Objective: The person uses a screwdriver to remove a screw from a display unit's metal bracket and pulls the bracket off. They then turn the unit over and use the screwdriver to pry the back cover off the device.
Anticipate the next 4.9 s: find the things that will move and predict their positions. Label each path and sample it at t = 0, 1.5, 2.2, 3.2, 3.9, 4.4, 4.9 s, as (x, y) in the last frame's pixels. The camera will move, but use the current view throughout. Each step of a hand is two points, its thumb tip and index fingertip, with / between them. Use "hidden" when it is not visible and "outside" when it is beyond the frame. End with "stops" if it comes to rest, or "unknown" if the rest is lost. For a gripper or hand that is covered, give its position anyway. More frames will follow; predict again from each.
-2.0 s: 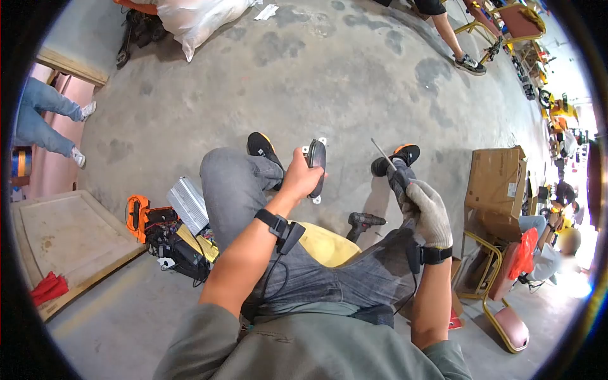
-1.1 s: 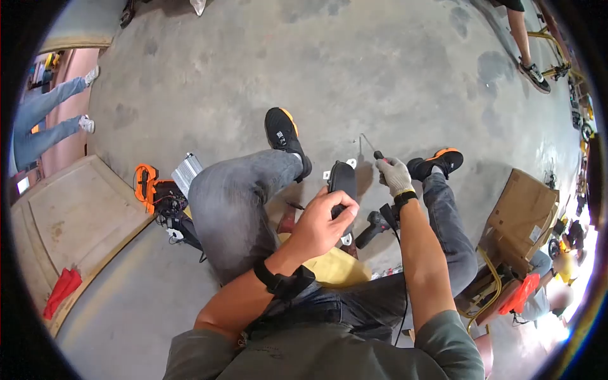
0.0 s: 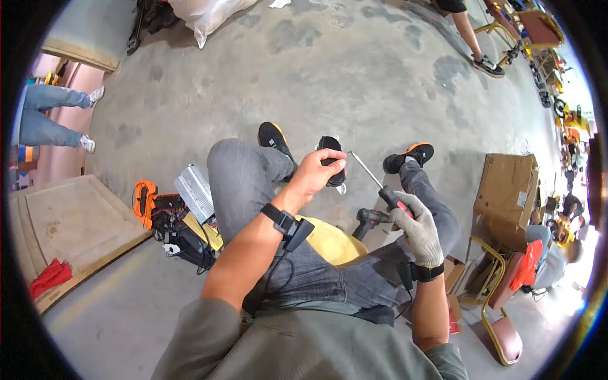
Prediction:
black oval display unit with metal bracket and cable: (331, 160) (343, 164) (344, 165) (347, 171) (347, 172) (347, 172) (347, 167)
screwdriver with black and red handle: (384, 191) (386, 213) (389, 214) (393, 216) (396, 212) (402, 210) (408, 202)
left hand: (343, 161)/(344, 157) (351, 172)/(353, 172) (351, 177)/(354, 176) (351, 185)/(351, 183) (352, 184)/(353, 185) (348, 175)/(354, 153) (347, 173)/(349, 156)
right hand: (396, 211)/(392, 197) (397, 236)/(395, 221) (397, 238)/(398, 222) (409, 232)/(410, 222) (414, 231)/(418, 217) (419, 230)/(423, 217) (426, 223)/(431, 211)

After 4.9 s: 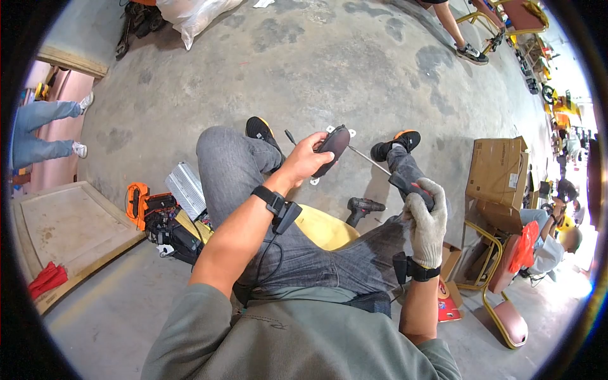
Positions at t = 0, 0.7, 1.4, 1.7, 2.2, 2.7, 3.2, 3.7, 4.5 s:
screwdriver with black and red handle: (393, 178) (390, 174) (387, 173) (388, 174) (385, 172) (381, 174) stops
right hand: (413, 196)/(417, 185) (407, 196)/(413, 181) (406, 195)/(411, 181) (407, 195)/(412, 181) (405, 195)/(413, 179) (407, 190)/(413, 179) (402, 191)/(413, 177) stops

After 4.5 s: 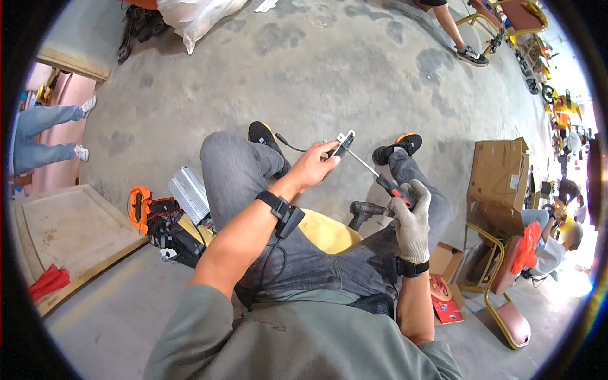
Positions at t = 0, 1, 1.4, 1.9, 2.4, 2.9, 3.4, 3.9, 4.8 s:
black oval display unit with metal bracket and cable: (338, 150) (338, 150) (337, 150) (338, 150) (336, 150) (337, 151) (337, 153) (296, 134) (308, 146)
screwdriver with black and red handle: (379, 179) (378, 180) (377, 179) (377, 181) (377, 180) (378, 180) (378, 178) (373, 160) (340, 163)
left hand: (339, 159)/(338, 144) (339, 159)/(339, 143) (340, 160)/(338, 143) (340, 160)/(338, 143) (339, 160)/(339, 143) (339, 160)/(337, 144) (338, 164)/(335, 147) (297, 147)/(288, 130) (303, 151)/(299, 137)
right hand: (400, 196)/(413, 184) (401, 196)/(407, 185) (403, 194)/(410, 183) (402, 195)/(407, 185) (400, 195)/(408, 184) (399, 196)/(405, 185) (400, 194)/(398, 188) (391, 170)/(390, 169) (342, 163)/(347, 167)

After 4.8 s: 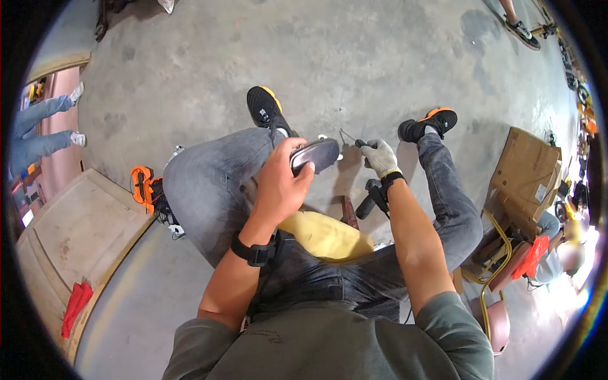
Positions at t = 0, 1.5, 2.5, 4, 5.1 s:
black oval display unit with metal bracket and cable: (314, 156) (353, 171) (354, 167) (357, 181) (354, 169)
screwdriver with black and red handle: (359, 143) (387, 220) (390, 229) (403, 231) (396, 230)
left hand: (307, 163)/(303, 142) (347, 177)/(352, 170) (349, 175)/(352, 172) (352, 188)/(353, 188) (347, 176)/(346, 158)
right hand: (361, 146)/(367, 147) (402, 247)/(402, 224) (404, 257)/(407, 232) (427, 253)/(430, 235) (414, 258)/(426, 239)

